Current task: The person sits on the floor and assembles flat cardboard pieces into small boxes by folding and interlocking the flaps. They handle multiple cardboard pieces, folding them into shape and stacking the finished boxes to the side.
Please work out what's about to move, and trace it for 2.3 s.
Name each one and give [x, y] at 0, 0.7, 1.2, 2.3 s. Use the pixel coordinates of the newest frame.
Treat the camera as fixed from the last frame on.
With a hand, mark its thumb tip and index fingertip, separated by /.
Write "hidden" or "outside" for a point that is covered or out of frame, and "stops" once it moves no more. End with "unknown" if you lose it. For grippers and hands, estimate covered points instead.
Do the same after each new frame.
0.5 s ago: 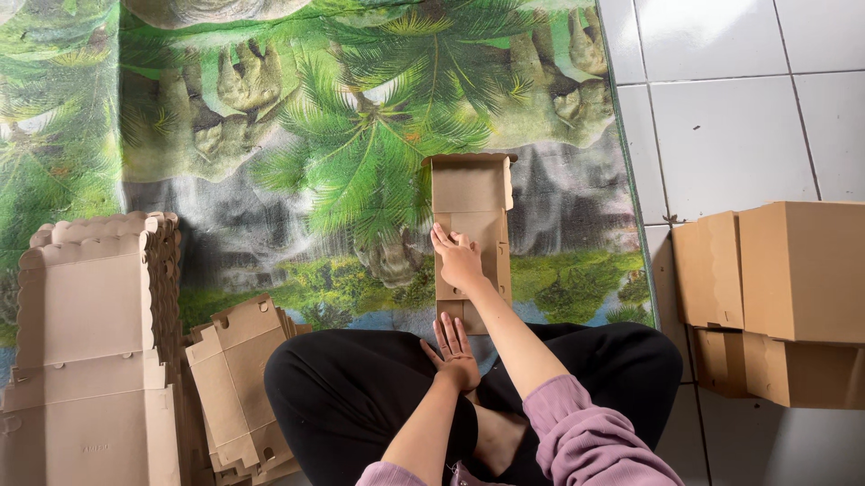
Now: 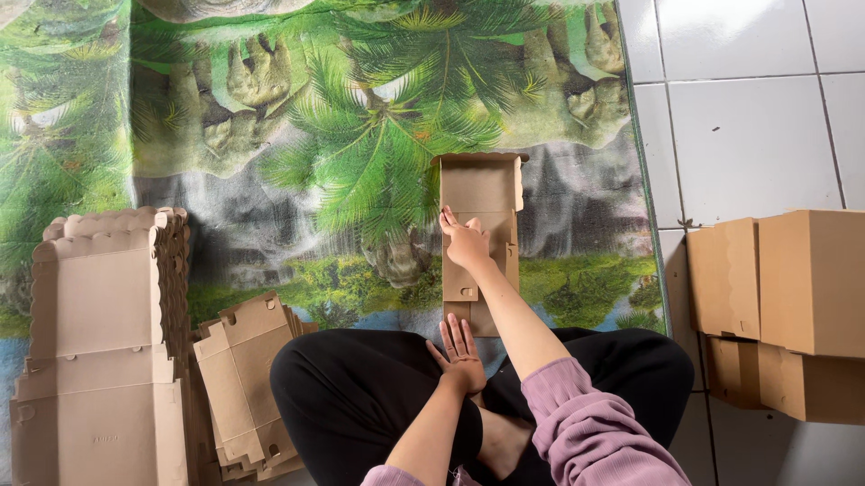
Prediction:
left hand: [464, 352]/[465, 323] [467, 356]/[464, 324] [467, 363]/[465, 326] [443, 303]/[439, 291]
right hand: [462, 250]/[441, 219] [490, 303]/[470, 271] [486, 340]/[479, 310] [467, 359]/[473, 326]

